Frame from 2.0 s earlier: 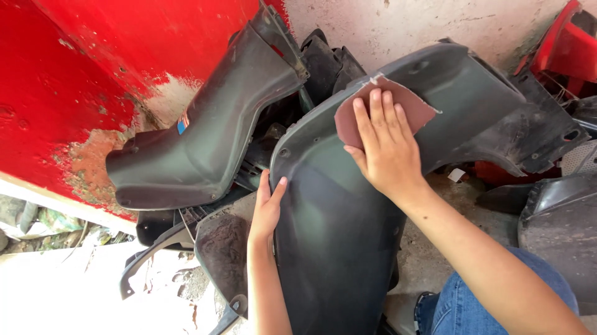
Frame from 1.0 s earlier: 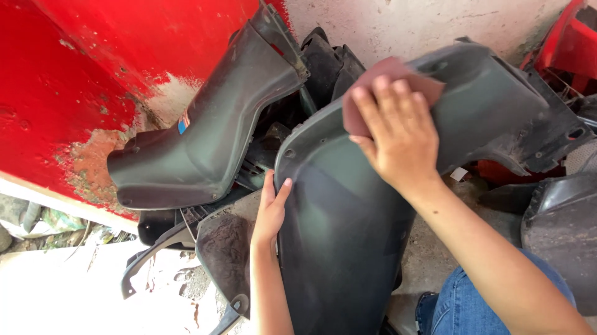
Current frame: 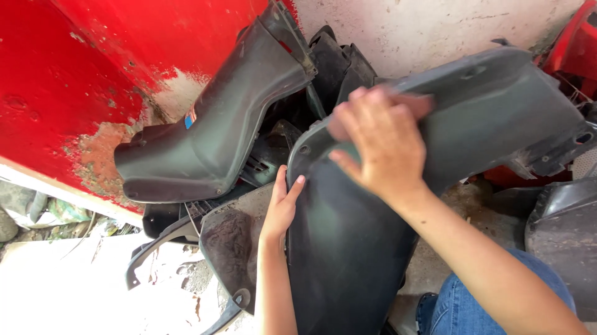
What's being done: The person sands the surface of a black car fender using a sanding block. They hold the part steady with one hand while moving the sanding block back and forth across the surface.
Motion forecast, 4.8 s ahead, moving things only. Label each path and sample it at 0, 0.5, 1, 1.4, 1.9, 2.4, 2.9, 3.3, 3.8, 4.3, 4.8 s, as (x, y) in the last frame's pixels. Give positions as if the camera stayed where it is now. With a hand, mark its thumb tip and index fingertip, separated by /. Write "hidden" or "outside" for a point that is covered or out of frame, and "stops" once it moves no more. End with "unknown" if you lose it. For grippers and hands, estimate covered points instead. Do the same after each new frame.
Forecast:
reddish-brown sandpaper: (382, 112) (352, 129) (369, 135) (385, 138) (344, 158) (321, 182) (360, 140) (397, 118) (349, 131) (328, 143) (314, 160)
large black plastic fender panel: (378, 193) (377, 191) (375, 187) (372, 188) (384, 185) (377, 182) (374, 184) (377, 187) (382, 184) (386, 183) (397, 183)
left hand: (300, 178)/(286, 165) (297, 179)/(284, 166) (292, 176)/(277, 165) (289, 177)/(275, 166) (292, 175)/(283, 165) (269, 171)/(289, 162) (284, 173)/(279, 165) (288, 173)/(279, 166) (272, 170)/(287, 162) (265, 174)/(285, 165) (268, 175)/(298, 158)
right hand: (331, 152)/(343, 103) (322, 177)/(321, 129) (324, 177)/(350, 119) (337, 172)/(354, 124) (298, 201)/(314, 152) (316, 210)/(300, 185) (373, 152)/(347, 137) (367, 159)/(366, 117) (315, 181)/(325, 127) (305, 190)/(304, 141) (294, 213)/(291, 162)

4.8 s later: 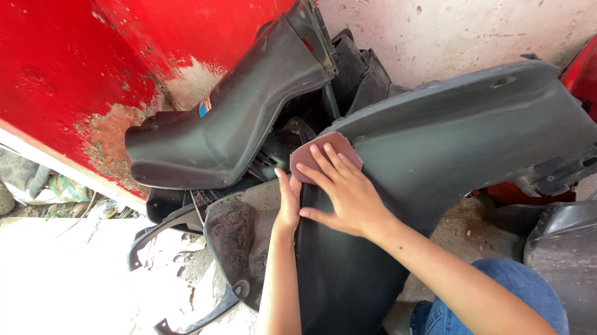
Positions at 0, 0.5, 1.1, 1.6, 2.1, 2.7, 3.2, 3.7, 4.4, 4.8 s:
reddish-brown sandpaper: (326, 158) (331, 160) (326, 187) (319, 184) (331, 169) (323, 201) (325, 211) (324, 190) (322, 209) (325, 213)
large black plastic fender panel: (406, 188) (396, 187) (384, 183) (389, 184) (389, 183) (384, 185) (376, 183) (379, 183) (382, 183) (384, 187)
left hand: (278, 170)/(308, 156) (258, 171)/(303, 163) (251, 173)/(287, 161) (256, 175)/(289, 162) (253, 174)/(289, 161) (249, 174)/(284, 162) stops
right hand: (301, 209)/(303, 158) (315, 194)/(316, 155) (319, 213)/(317, 186) (303, 222)/(309, 172) (306, 201)/(321, 153) (305, 240)/(313, 186) (310, 259)/(310, 203) (314, 217)/(305, 186) (313, 233)/(302, 204) (316, 237)/(308, 206)

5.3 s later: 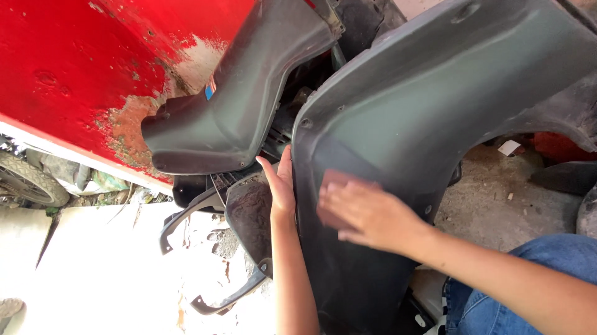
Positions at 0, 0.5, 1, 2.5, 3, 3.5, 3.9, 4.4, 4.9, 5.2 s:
reddish-brown sandpaper: (347, 199) (348, 180) (357, 169) (376, 152) (404, 137) (379, 150) (352, 155) (342, 142) (332, 166) (348, 139)
left hand: (258, 157)/(297, 140) (260, 156)/(300, 139) (260, 156)/(301, 138) (264, 155)/(298, 139) (261, 157)/(293, 143) (265, 157)/(301, 142) (264, 158)/(303, 141) (266, 161)/(306, 142) (258, 166)/(307, 144) (262, 165)/(316, 144)
right hand: (339, 245)/(321, 203) (342, 224)/(330, 171) (353, 197)/(344, 155) (399, 179)/(362, 160) (417, 159)/(388, 137) (360, 187)/(359, 155) (333, 196)/(318, 162) (325, 171)/(314, 140) (322, 190)/(309, 161) (330, 169)/(323, 139)

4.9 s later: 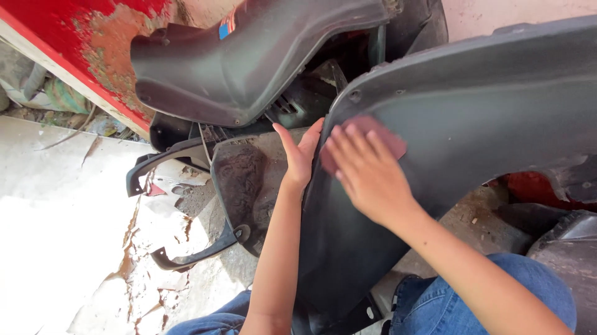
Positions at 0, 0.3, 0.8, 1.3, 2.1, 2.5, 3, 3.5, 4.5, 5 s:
reddish-brown sandpaper: (362, 146) (388, 122) (362, 138) (354, 152) (361, 154) (370, 148) (375, 155) (361, 157) (550, 105) (558, 102)
left hand: (277, 125)/(331, 116) (282, 125)/(341, 118) (281, 128)/(339, 119) (267, 126)/(330, 118) (282, 122)/(340, 115) (286, 121)/(343, 116) (289, 120)/(342, 117) (283, 122)/(338, 117) (278, 121)/(332, 114) (278, 122)/(331, 114)
right hand: (343, 168)/(339, 134) (356, 148)/(361, 114) (333, 175)/(353, 126) (330, 196)/(338, 150) (337, 192)/(339, 147) (338, 189)/(346, 141) (344, 188)/(360, 140) (329, 196)/(348, 137) (485, 124)/(539, 79) (493, 117)/(559, 71)

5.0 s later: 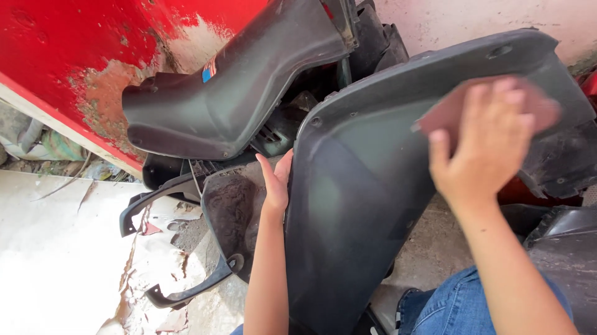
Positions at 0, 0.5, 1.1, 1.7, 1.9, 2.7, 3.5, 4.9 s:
reddish-brown sandpaper: (487, 112) (399, 148) (343, 176) (349, 147) (327, 175) (405, 104) (467, 72) (460, 72)
left hand: (257, 154)/(306, 142) (258, 154)/(305, 142) (256, 155)/(306, 141) (262, 155)/(308, 142) (259, 155)/(308, 142) (263, 154)/(312, 142) (272, 154)/(320, 144) (272, 155)/(318, 143)
right hand: (439, 129)/(483, 86) (364, 171)/(376, 130) (325, 204)/(323, 163) (326, 170)/(332, 129) (310, 206)/(307, 163) (422, 103)/(408, 98) (410, 95)/(445, 45) (407, 98)/(430, 58)

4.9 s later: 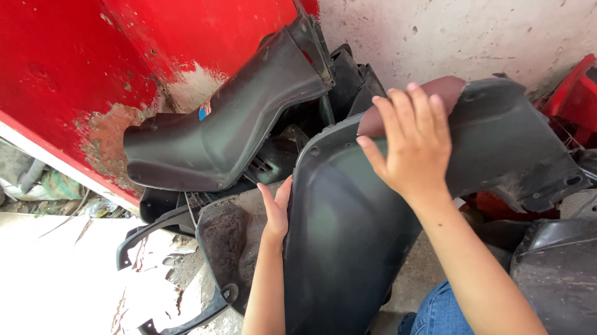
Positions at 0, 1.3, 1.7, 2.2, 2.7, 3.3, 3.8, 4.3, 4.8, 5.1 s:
reddish-brown sandpaper: (410, 107) (360, 130) (391, 118) (365, 123) (369, 123) (341, 130) (327, 138) (316, 151) (314, 155) (348, 126)
large black plastic fender panel: (381, 194) (388, 201) (390, 200) (390, 199) (390, 201) (377, 200) (381, 203) stops
right hand: (368, 129)/(386, 95) (340, 143)/(341, 123) (360, 133)/(361, 118) (340, 143)/(339, 127) (341, 138)/(340, 126) (320, 153)/(313, 137) (304, 160)/(306, 144) (301, 174)/(297, 158) (298, 185)/(293, 170) (322, 143)/(318, 123)

